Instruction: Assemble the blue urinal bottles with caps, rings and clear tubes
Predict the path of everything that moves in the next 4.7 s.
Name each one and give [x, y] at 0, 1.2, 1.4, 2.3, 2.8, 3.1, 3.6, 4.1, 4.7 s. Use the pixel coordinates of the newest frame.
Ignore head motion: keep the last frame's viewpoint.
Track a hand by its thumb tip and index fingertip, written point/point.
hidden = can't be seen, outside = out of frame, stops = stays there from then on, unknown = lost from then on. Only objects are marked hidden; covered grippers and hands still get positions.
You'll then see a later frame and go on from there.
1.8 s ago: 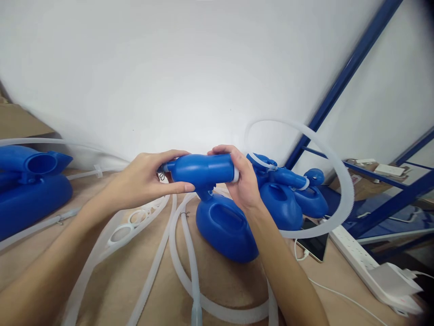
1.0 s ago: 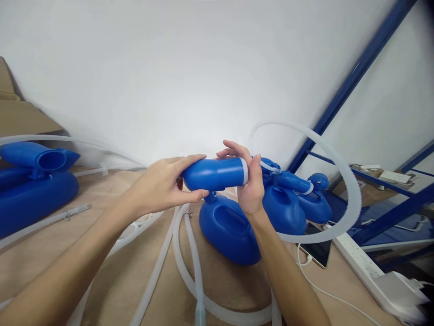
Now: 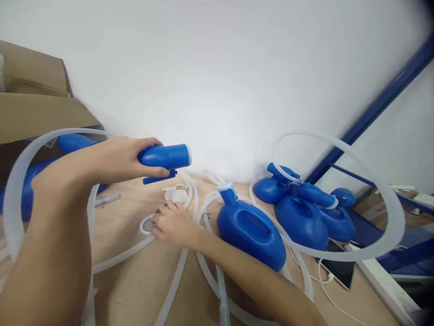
blue urinal receiver spout: [164, 157] [178, 165] [180, 165] [179, 162] [214, 175] [244, 194] [258, 209] [234, 171] [234, 168]
translucent cap with tether: hidden hidden [151, 224] [156, 208] [259, 188] [282, 198] [293, 215] [256, 156] [252, 150]
clear corrugated tube: [19, 172] [24, 167] [24, 166] [55, 140] [124, 271] [132, 269] [145, 265] [157, 261] [162, 262]
white plastic ring: [189, 155] [202, 163] [203, 162] [202, 159] [240, 174] [274, 197] [288, 214] [252, 159] [250, 153]
left hand: [168, 173]/[160, 161] [181, 182]/[177, 165] [181, 181]/[177, 166] [189, 176]/[177, 162] [221, 193]/[216, 169] [249, 214]/[244, 183] [253, 225]/[250, 197] [247, 172]/[233, 172] [246, 166]/[230, 172]
right hand: [150, 228]/[155, 223] [140, 230]/[151, 220] [148, 212]/[150, 210] [153, 212]/[143, 201] [274, 165]/[260, 173] [290, 167]/[265, 177] [297, 179]/[264, 172] [302, 171]/[275, 158] [263, 180]/[256, 176]

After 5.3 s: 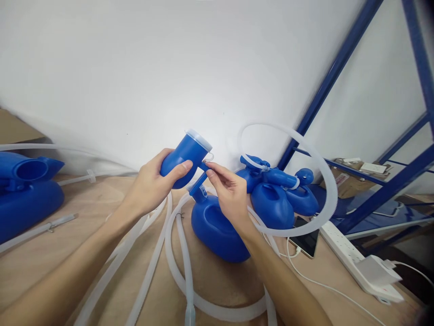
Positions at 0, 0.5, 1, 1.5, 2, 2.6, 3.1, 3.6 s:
blue urinal receiver spout: [184, 160] [186, 162] [201, 185] [203, 196] [205, 208] [201, 167] [213, 188] [251, 147]
blue urinal bottle: [220, 229] [220, 229] [220, 229] [220, 229] [220, 229] [220, 229] [211, 238] [229, 180]
translucent cap with tether: [200, 140] [205, 145] [224, 171] [226, 178] [237, 186] [215, 146] [228, 176] hidden
clear corrugated tube: [105, 279] [99, 281] [96, 292] [108, 280] [119, 283] [128, 271] [134, 279] [145, 189]
white plastic ring: [198, 143] [203, 148] [221, 173] [223, 178] [234, 188] [213, 148] hidden hidden
left hand: [191, 159]/[183, 162] [199, 167]/[181, 155] [215, 195]/[198, 190] [212, 195]/[204, 201] [223, 197]/[217, 205] [208, 185]/[200, 183] [216, 201]/[209, 192] [164, 152]/[177, 149]
right hand: [207, 171]/[202, 163] [209, 173]/[202, 167] [219, 171]/[207, 157] [219, 178]/[209, 170] [223, 194]/[208, 174] [226, 218]/[229, 209] [208, 229]/[227, 220] [243, 162]/[251, 176]

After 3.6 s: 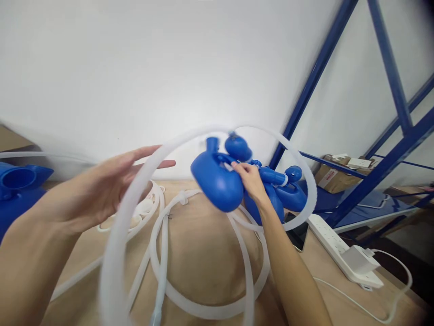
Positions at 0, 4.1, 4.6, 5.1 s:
blue urinal receiver spout: [237, 147] [209, 157] stops
blue urinal bottle: [217, 179] [199, 179] stops
clear corrugated tube: [134, 192] [127, 157] stops
blue urinal bottle: [15, 205] hidden hidden [181, 213]
blue urinal receiver spout: [14, 177] hidden hidden [185, 160]
right hand: [230, 162]/[239, 175] [194, 210]/[190, 209] [189, 205]/[182, 197] [189, 180]/[197, 163]

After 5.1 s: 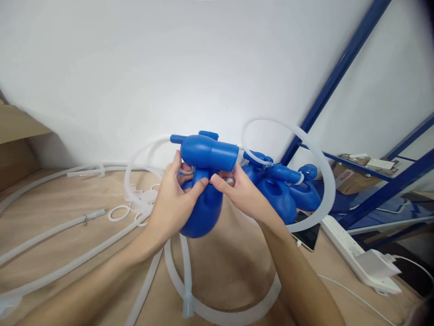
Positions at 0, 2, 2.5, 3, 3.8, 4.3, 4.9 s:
blue urinal bottle: [201, 206] [231, 229] [232, 230] [234, 231] [232, 229] stops
blue urinal receiver spout: [207, 153] [225, 197] [226, 196] [226, 199] [225, 197] [223, 195] [224, 191]
left hand: [209, 177]/[194, 153] [195, 204]/[205, 195] [198, 210]/[207, 199] [207, 218]/[212, 199] [212, 206]/[209, 202] [161, 210]/[162, 195] [127, 213]/[123, 208]
right hand: [208, 174]/[213, 157] [224, 171]/[224, 188] [226, 174]/[228, 191] [227, 182]/[226, 190] [230, 195]/[221, 175] [229, 199]/[220, 175] [234, 189]/[222, 173]

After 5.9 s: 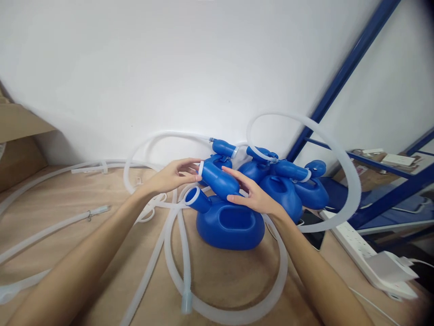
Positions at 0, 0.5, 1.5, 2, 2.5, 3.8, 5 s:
blue urinal bottle: [231, 224] [231, 224] [231, 224] [230, 225] [219, 230] [236, 221] [236, 220]
blue urinal receiver spout: [220, 179] [235, 178] [232, 185] [221, 181] [222, 184] [252, 190] [252, 190]
white plastic ring: [192, 195] [192, 195] [192, 195] [190, 194] [176, 214] [200, 197] [199, 197]
white plastic ring: [201, 168] [207, 176] [208, 181] [206, 162] [206, 168] [243, 173] [243, 172]
clear corrugated tube: [224, 316] [224, 316] [224, 316] [224, 316] [224, 316] [224, 315] [192, 314]
left hand: [203, 178]/[204, 163] [211, 188]/[213, 166] [212, 196]/[215, 167] [210, 173]/[210, 170] [208, 175]/[203, 178] [195, 192]/[192, 184] [184, 193]/[183, 195]
right hand: [227, 197]/[221, 167] [253, 179]/[238, 164] [250, 172]/[226, 168] [240, 223]/[227, 175] [231, 220]/[216, 191] [249, 213]/[245, 207] [249, 214]/[247, 206]

